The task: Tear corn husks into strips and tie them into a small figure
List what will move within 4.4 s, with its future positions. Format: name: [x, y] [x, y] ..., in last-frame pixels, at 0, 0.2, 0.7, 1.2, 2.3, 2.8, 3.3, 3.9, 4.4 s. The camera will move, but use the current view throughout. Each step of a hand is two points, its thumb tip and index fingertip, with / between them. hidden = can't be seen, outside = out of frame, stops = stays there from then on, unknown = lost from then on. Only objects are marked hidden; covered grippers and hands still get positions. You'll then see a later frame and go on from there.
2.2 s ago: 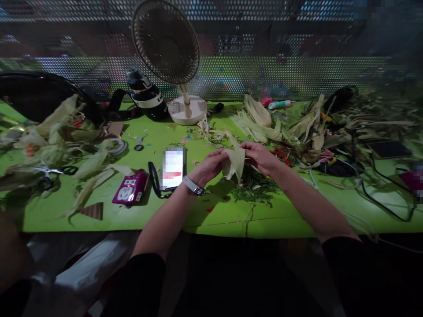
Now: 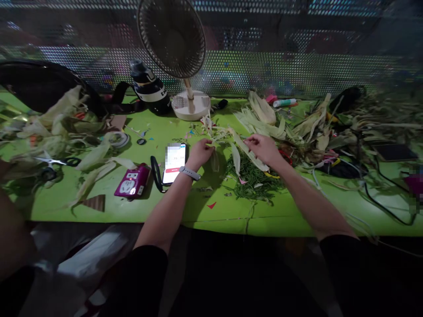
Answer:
wide pale green corn husk: [252, 156] [255, 155] [251, 154] [252, 153] [239, 151] stops
left hand: [216, 148]/[214, 145] [212, 148]/[212, 145] [218, 146]/[219, 138] [223, 148]/[226, 143] [240, 149]/[231, 153] [242, 152]/[235, 154] [239, 154]/[232, 158] [235, 149]/[232, 150] [234, 143]/[231, 144]
right hand: [242, 144]/[244, 146] [255, 143]/[256, 145] [253, 154]/[257, 153] [252, 153]/[256, 150] [241, 151]/[247, 149] [238, 156]/[242, 152] [239, 156]/[244, 153] [237, 150]/[243, 152] [244, 140]/[246, 139]

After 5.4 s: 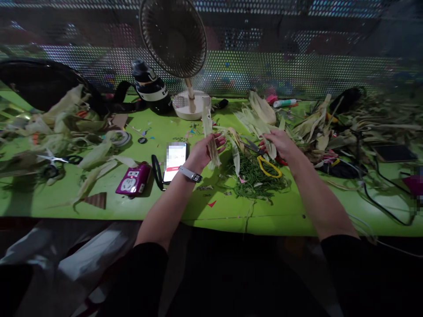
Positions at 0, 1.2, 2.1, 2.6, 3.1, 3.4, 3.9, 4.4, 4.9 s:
wide pale green corn husk: [210, 137] [217, 124] [213, 131] [221, 132] [239, 139] [236, 142] [238, 150] [240, 157] [240, 148]
narrow tapered corn husk strip: [236, 158] hidden [236, 156] [234, 129] [244, 139] [246, 150] [249, 133] [272, 124] [243, 144]
torn pale corn husk piece: [269, 146] [259, 144] [259, 144] [259, 144] hidden hidden hidden hidden hidden
left hand: [213, 134]/[219, 135] [234, 138]/[229, 143] [226, 138]/[221, 142] [235, 147]/[234, 148] [248, 163]/[245, 164] [246, 168]/[245, 167] [246, 170]/[245, 166] [248, 174]/[245, 174] [249, 169]/[244, 169]
right hand: [259, 136]/[262, 137] [229, 153]/[235, 159] [242, 167]/[240, 169] [240, 163]/[237, 164] [243, 147]/[249, 151] [247, 144]/[253, 148] [243, 147]/[248, 155] [260, 135]/[262, 143] [239, 152]/[247, 157]

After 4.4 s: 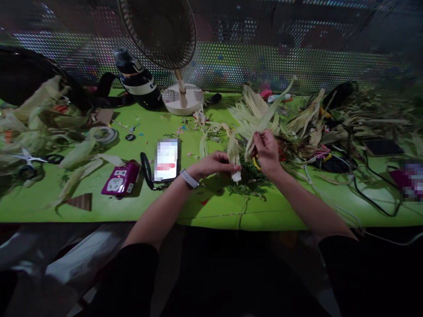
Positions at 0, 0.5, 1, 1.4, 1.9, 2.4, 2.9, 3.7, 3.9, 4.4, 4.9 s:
wide pale green corn husk: [233, 153] [233, 144] [233, 137] [236, 138] [237, 141] [239, 141] [238, 139] [238, 145] [237, 140] [239, 149] [241, 141]
narrow tapered corn husk strip: [266, 119] [236, 140] [235, 130] [242, 131] [241, 131] [241, 132] [243, 135] [242, 141] [239, 138] [241, 147] [244, 139]
left hand: [241, 171]/[239, 170] [242, 165]/[237, 166] [241, 158]/[240, 159] [239, 154]/[238, 157] [242, 165]/[240, 159] [244, 162]/[241, 157] [241, 163]/[238, 158] [234, 163]/[238, 160] [234, 161]/[237, 161] [246, 161]/[240, 159] [234, 167]/[229, 164]
right hand: [253, 131]/[256, 139] [232, 149]/[240, 153] [233, 150]/[238, 152] [236, 146]/[242, 148] [237, 145]/[241, 148] [237, 145]/[240, 146] [233, 151]/[239, 148] [233, 151]/[237, 150] [233, 151]/[237, 147] [241, 141]/[247, 135] [273, 113]/[277, 110]

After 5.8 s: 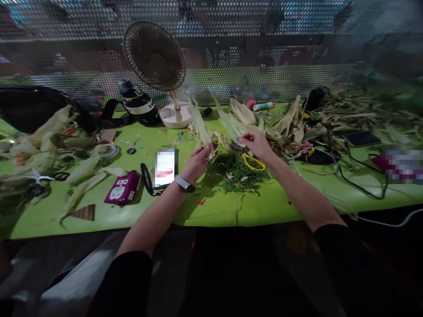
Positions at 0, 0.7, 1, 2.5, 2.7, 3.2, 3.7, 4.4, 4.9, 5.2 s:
wide pale green corn husk: [202, 128] [205, 129] [197, 126] [207, 137] [208, 135] [209, 134] [204, 137] [207, 140] [212, 141] [217, 144]
narrow tapered corn husk strip: [231, 126] [216, 144] [209, 148] [221, 146] [220, 150] [222, 155] [225, 142] [221, 140] [224, 145] [226, 144]
left hand: [213, 145]/[213, 145] [214, 145]/[211, 145] [208, 144]/[206, 144] [216, 150]/[214, 151] [216, 148]/[214, 148] [217, 151]/[216, 151] [212, 150]/[211, 150] [215, 152]/[214, 151] [219, 156]/[218, 156] [221, 158]/[220, 159]
right hand: [238, 140]/[242, 142] [220, 150]/[228, 151] [210, 155]/[218, 153] [220, 151]/[227, 142] [217, 155]/[225, 147] [216, 158]/[226, 157] [223, 143]/[231, 145] [219, 149]/[227, 150] [219, 149]/[227, 151] [223, 145]/[231, 147]

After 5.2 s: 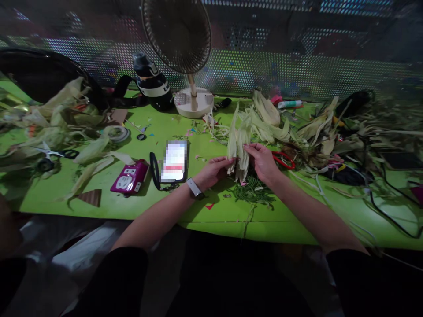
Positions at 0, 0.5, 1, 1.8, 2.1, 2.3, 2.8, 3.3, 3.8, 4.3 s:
wide pale green corn husk: [233, 144] [235, 148] [227, 139] [230, 138] [230, 140] [222, 134] [234, 140] [237, 142] [237, 141] [245, 149]
narrow tapered corn husk strip: [244, 145] [245, 151] [240, 143] [240, 144] [241, 141] [248, 131] [237, 143] [240, 145] [239, 143] [248, 148]
right hand: [242, 146]/[248, 149] [249, 141]/[250, 143] [245, 144]/[248, 148] [245, 144]/[247, 145] [242, 148]/[245, 151] [245, 147]/[248, 149] [235, 151]/[243, 155] [237, 151]/[244, 154] stops

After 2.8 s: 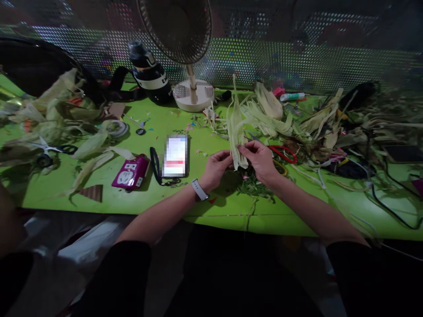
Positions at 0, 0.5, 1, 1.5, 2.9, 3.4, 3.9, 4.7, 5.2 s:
wide pale green corn husk: [236, 134] [239, 136] [239, 134] [247, 142] [251, 141] [232, 147] [229, 145] [225, 146] [221, 142]
narrow tapered corn husk strip: [239, 137] [242, 138] [241, 136] [250, 142] [252, 143] [233, 149] [231, 147] [226, 147] [223, 143]
left hand: [241, 156]/[237, 155] [242, 156]/[240, 156] [240, 155]/[238, 155] [231, 151]/[230, 154] [232, 109]/[237, 109] [229, 130]/[235, 131] [230, 131]/[234, 134] [224, 127]/[230, 131] [217, 120]/[225, 123]
right hand: [237, 145]/[244, 149] [239, 145]/[246, 148] [239, 146]/[246, 148] [242, 146]/[244, 142] [242, 143]/[246, 142] [238, 148]/[242, 147] [239, 150]/[241, 153] [233, 162]/[237, 155] [227, 163]/[234, 169]

